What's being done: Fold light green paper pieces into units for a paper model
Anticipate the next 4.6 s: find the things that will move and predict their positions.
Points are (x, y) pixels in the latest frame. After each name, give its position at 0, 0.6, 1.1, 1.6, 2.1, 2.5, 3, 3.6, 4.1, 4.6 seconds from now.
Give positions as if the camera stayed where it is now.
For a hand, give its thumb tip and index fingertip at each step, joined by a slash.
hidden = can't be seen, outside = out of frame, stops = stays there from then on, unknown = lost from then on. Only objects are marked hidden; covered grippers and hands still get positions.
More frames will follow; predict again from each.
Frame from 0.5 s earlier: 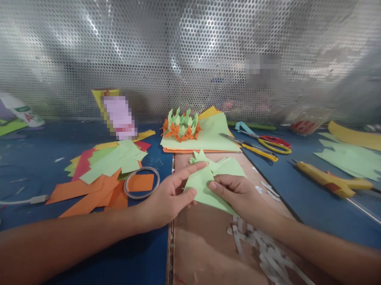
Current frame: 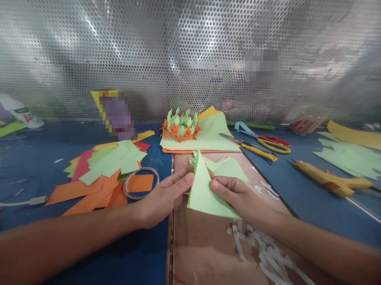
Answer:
light green folded paper: (204, 194) (201, 190) (199, 191) (201, 192) (203, 194) (207, 194) (196, 191) (201, 190) (200, 180) (205, 191)
left hand: (195, 173)/(208, 166) (185, 155)/(192, 149) (127, 131)/(135, 125) (172, 147)/(175, 141) (194, 174)/(206, 170) (195, 173)/(205, 170) (194, 174)/(194, 170) (186, 173)/(184, 171) (171, 156)/(181, 158) (187, 171)/(188, 169)
right hand: (209, 183)/(206, 197) (207, 192)/(207, 196) (206, 188)/(208, 195) (207, 184)/(208, 196) (206, 183)/(194, 183) (207, 179)/(194, 180) (222, 217)/(193, 187) (218, 184)/(214, 178) (231, 178)/(217, 171) (224, 181)/(209, 171)

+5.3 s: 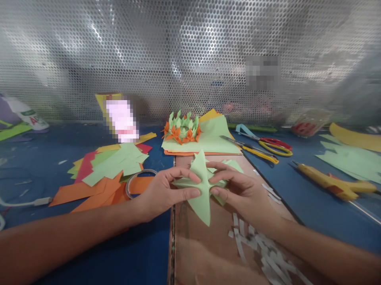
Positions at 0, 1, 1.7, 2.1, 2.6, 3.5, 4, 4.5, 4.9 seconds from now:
light green folded paper: (201, 188) (201, 194) (202, 203) (208, 201) (207, 195) (204, 188) (205, 193) (203, 204) (205, 205)
left hand: (200, 192)/(198, 185) (201, 189)/(202, 188) (205, 195)/(202, 197) (205, 194)/(202, 190) (206, 196)/(199, 187) (198, 181)/(199, 181) (198, 186)/(199, 187) (192, 194)/(198, 194) (194, 192)/(195, 193)
right hand: (212, 188)/(211, 184) (209, 191)/(209, 183) (212, 197)/(210, 194) (210, 195)/(212, 190) (212, 201)/(218, 191) (213, 182)/(211, 179) (211, 184)/(210, 185) (216, 192)/(209, 191) (214, 192)/(210, 192)

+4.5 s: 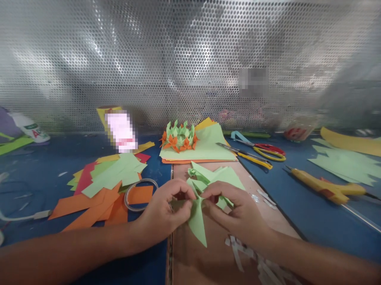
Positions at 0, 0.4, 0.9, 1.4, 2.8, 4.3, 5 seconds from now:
light green folded paper: (198, 211) (200, 212) (201, 219) (199, 225) (200, 222) (197, 209) (199, 216)
left hand: (188, 202)/(193, 202) (189, 201)/(190, 202) (192, 207)/(194, 211) (194, 213)/(197, 219) (197, 210)/(196, 209) (199, 204)/(194, 201) (200, 204)/(189, 208)
right hand: (210, 200)/(203, 198) (208, 200)/(204, 200) (207, 207)/(204, 207) (208, 215)/(206, 221) (203, 205)/(208, 210) (201, 197)/(206, 208) (201, 200)/(209, 212)

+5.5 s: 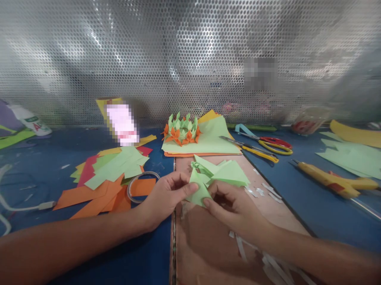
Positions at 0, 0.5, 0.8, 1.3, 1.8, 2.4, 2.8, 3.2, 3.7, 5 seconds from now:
light green folded paper: (198, 190) (196, 192) (195, 196) (194, 195) (192, 198) (199, 184) (197, 181) (196, 179) (197, 175) (191, 182)
left hand: (200, 185)/(192, 189) (206, 201)/(204, 196) (208, 201)/(203, 205) (194, 178)/(198, 178) (192, 174)/(189, 185) (199, 182)/(191, 189) (193, 176)/(186, 186) (191, 173)/(187, 179) (190, 178)/(185, 178) (196, 182)/(197, 181)
right hand: (205, 200)/(214, 206) (207, 204)/(216, 211) (207, 208)/(215, 214) (204, 203)/(214, 210) (202, 203)/(210, 211) (204, 192)/(214, 200) (203, 195)/(209, 199) (207, 195)/(204, 183) (209, 193)/(208, 178) (208, 198)/(208, 197)

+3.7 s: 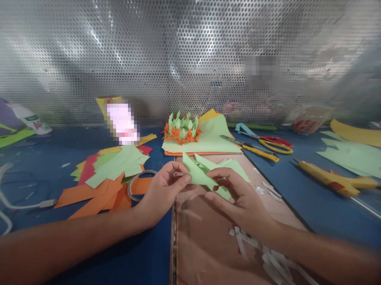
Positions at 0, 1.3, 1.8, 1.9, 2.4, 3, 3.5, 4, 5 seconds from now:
light green folded paper: (198, 173) (192, 181) (193, 182) (193, 182) (194, 183) (195, 183) (194, 183) (198, 180) (199, 183)
left hand: (191, 176)/(185, 176) (196, 180)/(198, 179) (198, 182)/(199, 183) (199, 183)/(200, 183) (200, 185)/(201, 186) (203, 191)/(204, 185) (203, 192)/(200, 184) (198, 187)/(195, 184) (200, 194)/(200, 186)
right hand: (209, 192)/(209, 177) (208, 196)/(208, 196) (206, 200)/(205, 199) (205, 201)/(205, 201) (205, 198)/(202, 200) (205, 197)/(202, 194) (207, 196)/(207, 195) (207, 193)/(205, 190) (205, 196)/(203, 199)

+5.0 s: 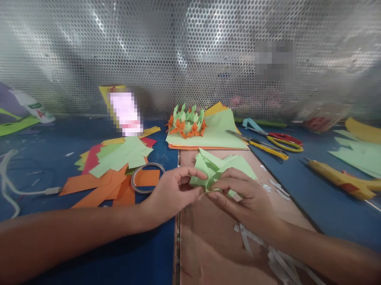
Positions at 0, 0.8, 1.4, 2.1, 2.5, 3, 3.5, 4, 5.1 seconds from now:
left hand: (207, 189)/(207, 180) (208, 189)/(208, 179) (204, 184)/(211, 177) (206, 188)/(211, 179) (206, 183)/(212, 180) (207, 183)/(212, 181) (208, 182)/(212, 180) (207, 179)/(212, 178) (208, 182)/(213, 180)

